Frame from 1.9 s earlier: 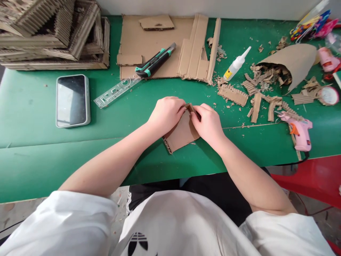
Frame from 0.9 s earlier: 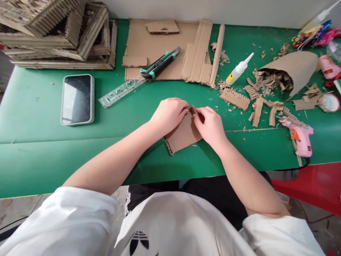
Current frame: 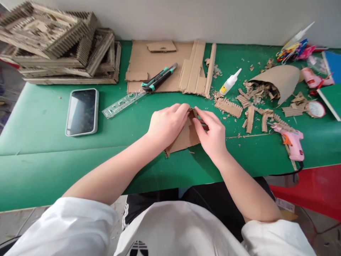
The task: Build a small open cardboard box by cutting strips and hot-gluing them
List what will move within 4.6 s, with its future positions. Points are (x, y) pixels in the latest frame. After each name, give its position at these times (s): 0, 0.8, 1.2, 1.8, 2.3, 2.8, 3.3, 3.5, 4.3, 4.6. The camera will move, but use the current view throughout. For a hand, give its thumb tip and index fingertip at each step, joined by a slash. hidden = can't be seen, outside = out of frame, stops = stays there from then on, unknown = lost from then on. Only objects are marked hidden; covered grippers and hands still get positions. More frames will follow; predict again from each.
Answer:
small open cardboard box: (186, 134) (237, 170) (235, 179) (235, 180) (229, 177) (226, 186) (230, 187) (230, 183) (232, 171) (231, 168)
left hand: (187, 112)/(186, 112) (210, 171)/(233, 164) (207, 184)/(235, 182) unknown

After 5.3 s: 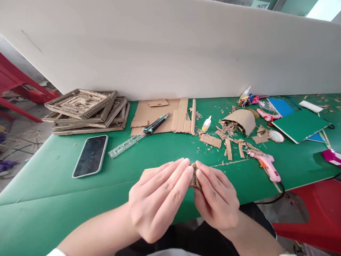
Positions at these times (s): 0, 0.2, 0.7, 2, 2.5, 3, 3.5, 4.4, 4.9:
small open cardboard box: (192, 180) (192, 179) (192, 178) (178, 174) (177, 173) stops
left hand: (180, 185)/(192, 174) (180, 184)/(191, 171) (181, 183)/(191, 170) (178, 154)/(179, 157) (178, 154)/(179, 156) (178, 154)/(179, 157) (178, 155)/(179, 158) (177, 154)/(179, 157) (158, 146)/(160, 140)
right hand: (199, 187)/(193, 173) (198, 186)/(194, 172) (197, 185)/(192, 172) (184, 159)/(181, 153) (184, 153)/(184, 154) (184, 151)/(185, 150) (185, 151)/(186, 151) (184, 158)/(181, 153) (183, 156)/(183, 149)

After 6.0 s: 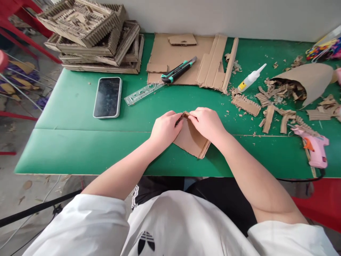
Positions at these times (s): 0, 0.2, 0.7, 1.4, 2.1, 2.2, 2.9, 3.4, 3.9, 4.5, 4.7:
small open cardboard box: (190, 136) (190, 136) (194, 136) (199, 131) stops
left hand: (182, 119)/(183, 117) (181, 119)/(183, 120) (186, 118)/(183, 110) (192, 116)/(194, 118) (203, 112)/(201, 112) (203, 111)/(200, 113) stops
right hand: (190, 115)/(191, 120) (190, 115)/(191, 121) (223, 109)/(217, 102) (216, 124)/(218, 118) (210, 117)/(209, 115) (211, 117)/(208, 116) stops

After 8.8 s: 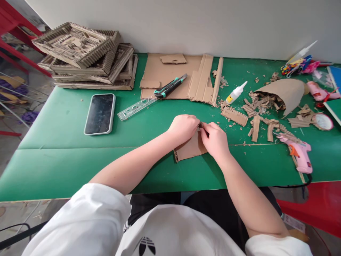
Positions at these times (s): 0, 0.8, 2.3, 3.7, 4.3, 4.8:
small open cardboard box: (191, 144) (191, 144) (209, 132) (250, 170) (248, 170) (246, 167)
left hand: (196, 124)/(193, 129) (195, 124)/(193, 129) (212, 117)/(215, 112) (252, 187)/(265, 175) (250, 185)/(260, 173) (247, 182)/(260, 173)
right hand: (202, 128)/(198, 126) (201, 129)/(198, 126) (219, 130)/(221, 110) (269, 193)/(275, 178) (263, 189)/(266, 178) (261, 187)/(265, 172)

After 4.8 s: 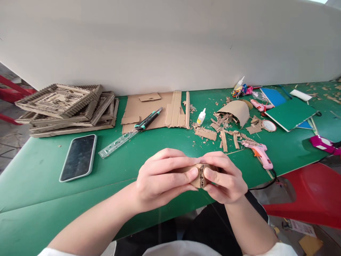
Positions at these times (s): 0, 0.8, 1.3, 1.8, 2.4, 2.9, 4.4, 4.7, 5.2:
small open cardboard box: (193, 175) (192, 179) (183, 164) (178, 162) (177, 163) (192, 157) (193, 164) (193, 164) (197, 158)
left hand: (196, 185)/(200, 176) (197, 191)/(197, 184) unknown
right hand: (207, 187)/(200, 175) (210, 196)/(206, 181) (208, 194)/(205, 188) (211, 186)/(207, 193) (220, 165)/(222, 165) (210, 161)/(213, 151) (204, 171)/(200, 166) (203, 170)/(198, 167) (230, 167)/(229, 154)

